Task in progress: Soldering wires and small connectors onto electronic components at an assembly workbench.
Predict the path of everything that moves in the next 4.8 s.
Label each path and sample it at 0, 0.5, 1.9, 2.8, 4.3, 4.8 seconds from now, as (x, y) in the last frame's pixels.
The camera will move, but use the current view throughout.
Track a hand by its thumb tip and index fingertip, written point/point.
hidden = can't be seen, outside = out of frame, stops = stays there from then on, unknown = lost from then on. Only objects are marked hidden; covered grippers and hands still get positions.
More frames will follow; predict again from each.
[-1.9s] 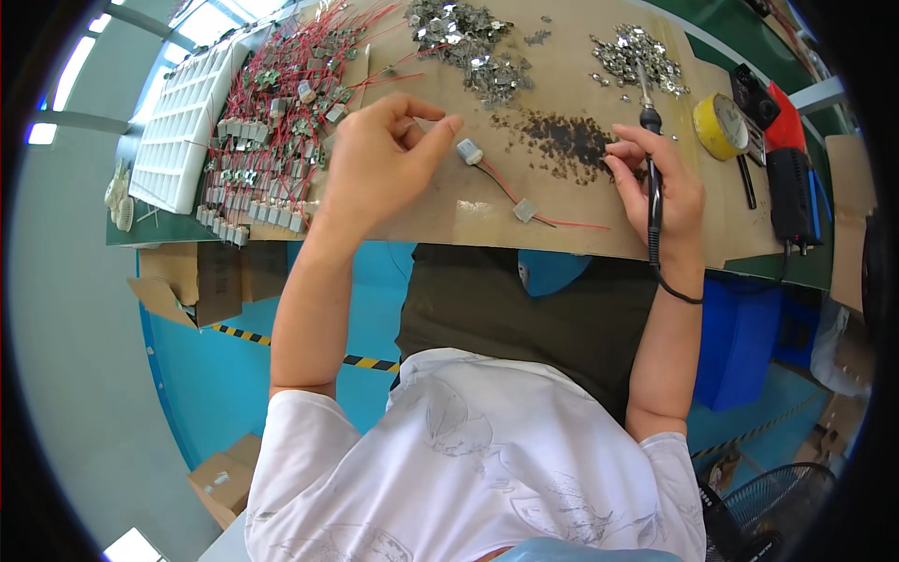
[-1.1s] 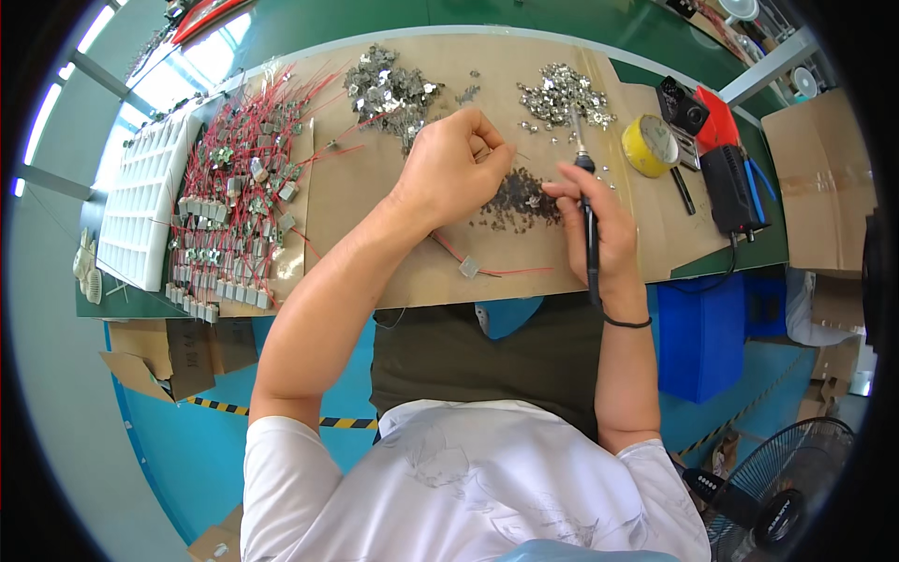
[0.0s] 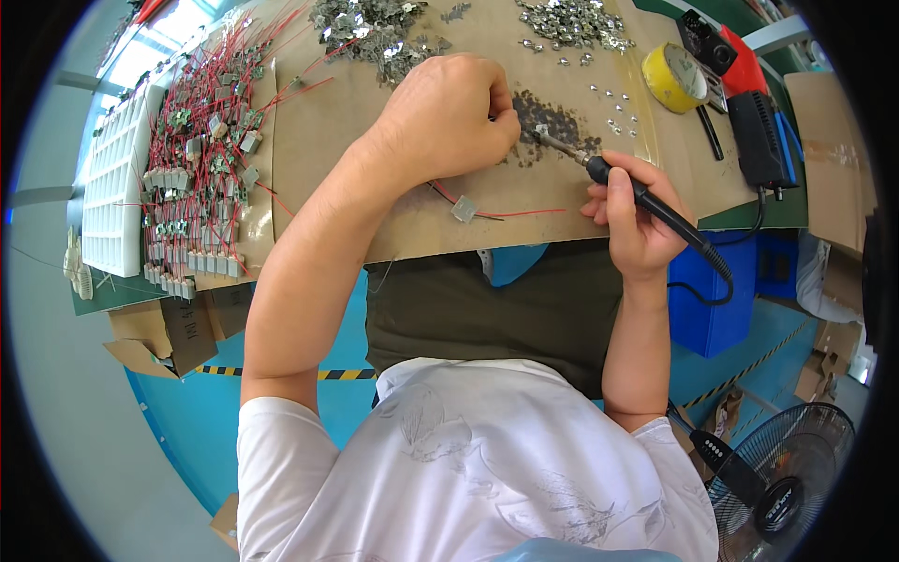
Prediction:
black soldering iron: (628, 187) (627, 185) (586, 173) (614, 170) (624, 190) (625, 191)
small motor with red wires and circuit board: (461, 207) (461, 207) (510, 165) (532, 164) (528, 171) (530, 173)
right hand: (608, 173)/(608, 155) (607, 171)/(606, 152) (527, 179)/(551, 137) (552, 169)/(576, 130) (606, 168)/(603, 154) (607, 168)/(603, 156)

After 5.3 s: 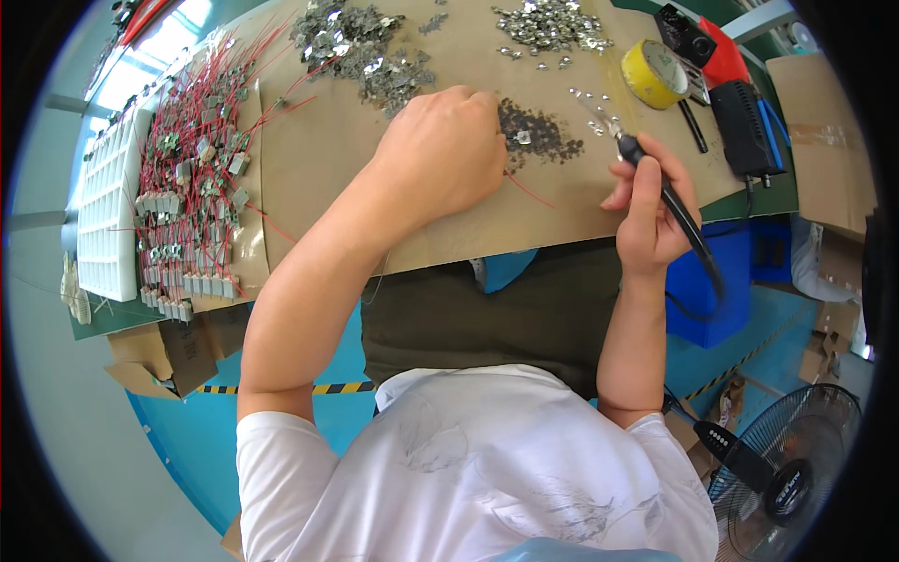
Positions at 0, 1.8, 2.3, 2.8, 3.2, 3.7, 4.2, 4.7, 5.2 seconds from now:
black soldering iron: (652, 171) (602, 158) (654, 168) (647, 208) (642, 208) (640, 207) (639, 206) (647, 208) (650, 207)
small motor with red wires and circuit board: (511, 178) (507, 174) (389, 168) stops
thin solder wire: hidden hidden (495, 68) (552, 138) (552, 144) (551, 143) (553, 143) (555, 144) hidden
left hand: (492, 137)/(478, 130) (489, 135)/(475, 128) (495, 85)/(476, 73) (537, 138)/(529, 133) (537, 142)/(528, 134) (538, 141)/(528, 133) (541, 143)/(531, 135) (542, 145)/(535, 138) (531, 170)/(530, 158)
right hand: (640, 162)/(638, 139) (576, 149)/(575, 128) (627, 156)/(635, 125) (634, 185)/(632, 179) (631, 184)/(628, 177) (628, 183)/(625, 177) (628, 183)/(624, 176) (631, 187)/(626, 180) (647, 183)/(635, 171)

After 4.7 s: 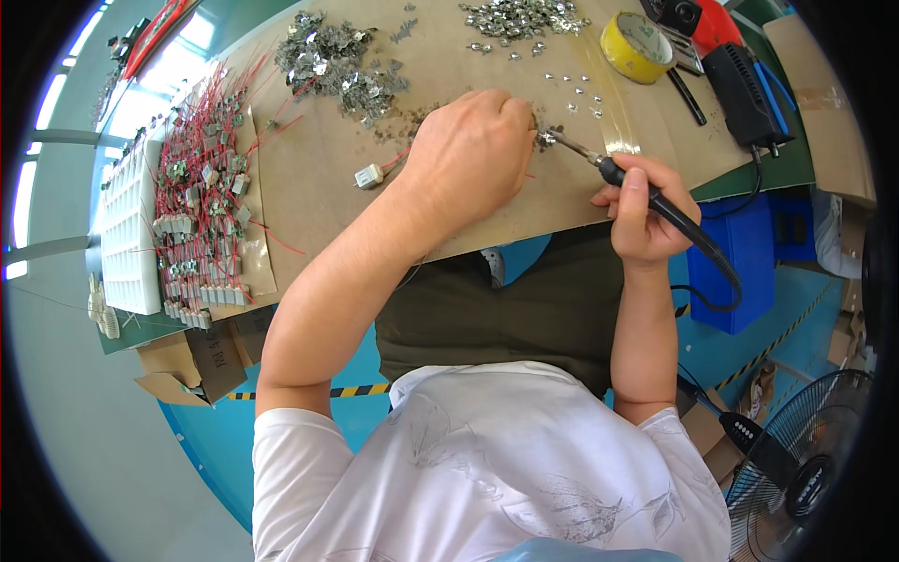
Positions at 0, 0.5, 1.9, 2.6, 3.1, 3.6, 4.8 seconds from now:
black soldering iron: (639, 188) (642, 187) (634, 182) (636, 182) (632, 183) (676, 120) (518, 2)
small motor with red wires and circuit board: (372, 176) (372, 176) (384, 168) (385, 168) (383, 169) (405, 164) (433, 159)
left hand: (525, 134)/(517, 129) (513, 161)/(511, 149) (519, 140)/(511, 133) (520, 141)/(515, 135) (519, 141)/(514, 135) (516, 155)/(511, 147) (524, 157)/(524, 141)
right hand: (620, 168)/(613, 161) (636, 162)/(622, 151) (618, 157)/(611, 153) (620, 159)/(613, 155) (616, 161)/(610, 154) (659, 102)/(659, 71) (472, 12)/outside

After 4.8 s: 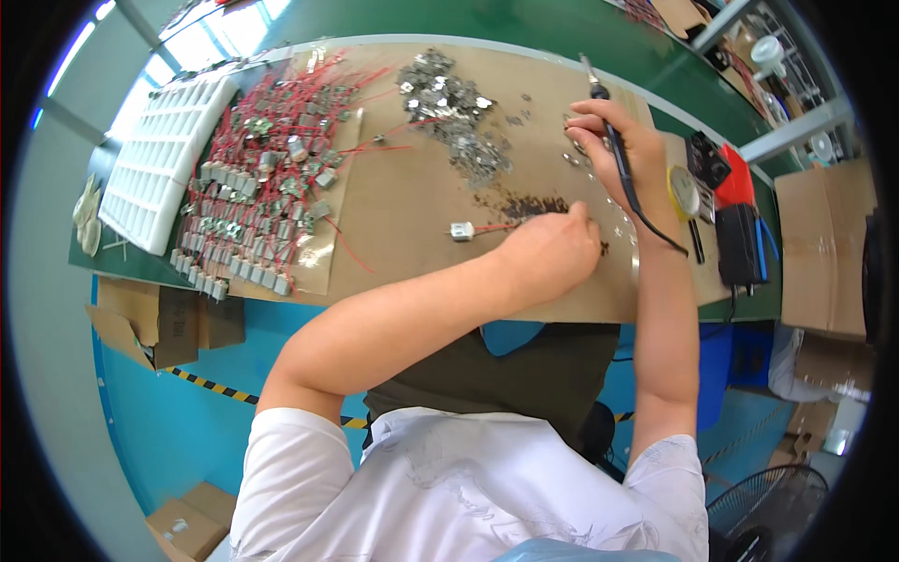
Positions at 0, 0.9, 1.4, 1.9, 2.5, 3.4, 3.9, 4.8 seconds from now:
black soldering iron: (615, 138) (641, 240) (644, 241) (629, 243) (618, 236) (622, 241) (597, 240) (608, 237)
small motor with red wires and circuit board: (485, 229) (481, 223) (476, 219) (525, 0) (568, 12) (568, 12) (568, 12) hidden
small motor with red wires and circuit board: hidden hidden hidden hidden hidden (229, 169) (143, 105) (553, 286)
metal spring contact: (603, 247) (585, 252) hidden hidden hidden hidden hidden hidden
left hand: (568, 256)/(571, 243) (482, 224)/(462, 211) (467, 220)/(461, 215) (549, 41)/(519, 34) (180, 183)/(171, 183) (216, 162)/(212, 166) (152, 126)/(140, 116) (568, 153)/(550, 146)
right hand: (578, 129)/(579, 105) (614, 225)/(629, 210) (612, 228)/(633, 214) (602, 229)/(613, 216) (597, 232)/(598, 212) (602, 234)/(604, 216) (587, 234)/(591, 219) (585, 232)/(588, 214)

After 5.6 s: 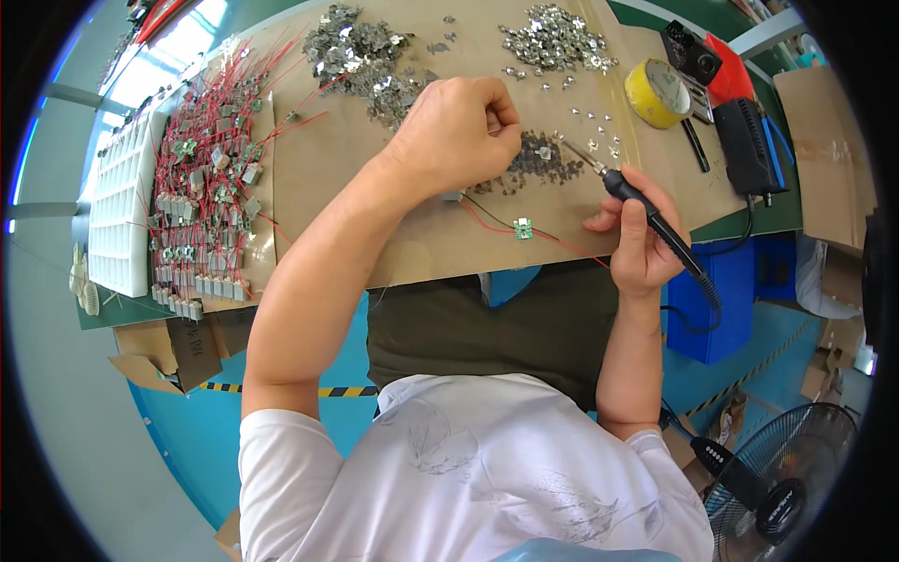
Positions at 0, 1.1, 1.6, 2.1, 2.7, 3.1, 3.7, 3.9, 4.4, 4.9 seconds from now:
black soldering iron: (639, 207) (622, 211) (620, 210) (633, 212) (597, 200) (593, 200) (580, 158) (581, 158) (625, 210) (625, 206)
small motor with red wires and circuit board: (515, 228) (515, 228) (515, 228) (515, 228) (539, 193) (522, 159) (525, 183) stops
left hand: (509, 132)/(500, 125) (511, 148)/(502, 139) (514, 149)/(504, 139) (517, 132)/(501, 126) (530, 201)/(538, 182) (523, 158)/(513, 155) (510, 150)/(502, 140) stops
right hand: (626, 196)/(627, 166) (604, 194)/(603, 177) (604, 195)/(604, 178) (598, 204)/(604, 178) (551, 198)/(568, 167) (552, 195)/(565, 168) (553, 160)/(550, 129) (554, 158)/(548, 126) (610, 200)/(606, 179) (607, 193)/(606, 174)

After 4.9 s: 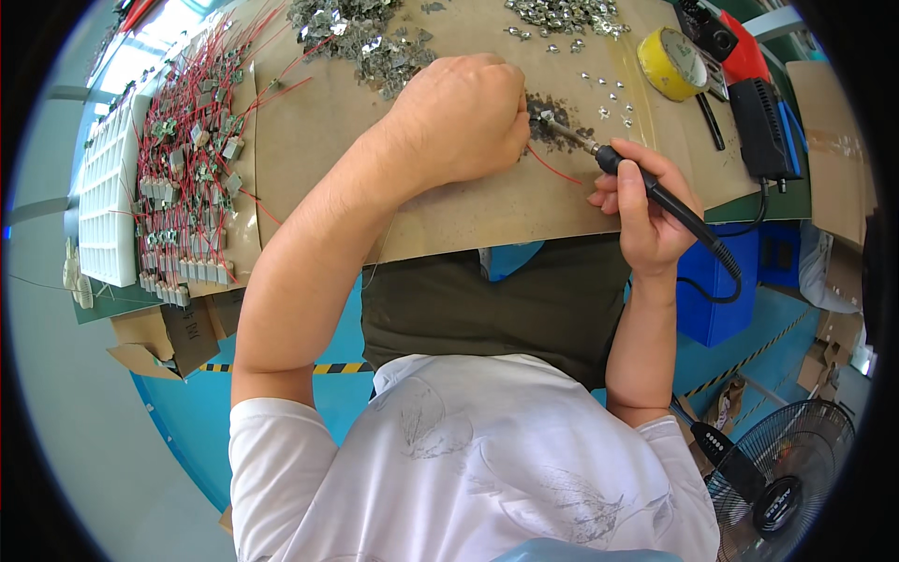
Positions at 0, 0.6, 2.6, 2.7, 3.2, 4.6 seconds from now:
black soldering iron: (638, 178) (637, 180) (619, 143) (619, 142) (688, 166) (660, 190)
small motor with red wires and circuit board: (534, 154) (534, 154) (529, 151) (525, 146) (551, 116) (551, 116)
thin solder wire: hidden hidden hidden hidden (555, 54) (569, 124)
right hand: (619, 164)/(618, 143) (618, 166)/(617, 142) (594, 129)/(591, 108) (594, 130)/(592, 109) (671, 158)/(676, 123) (645, 168)/(645, 159)

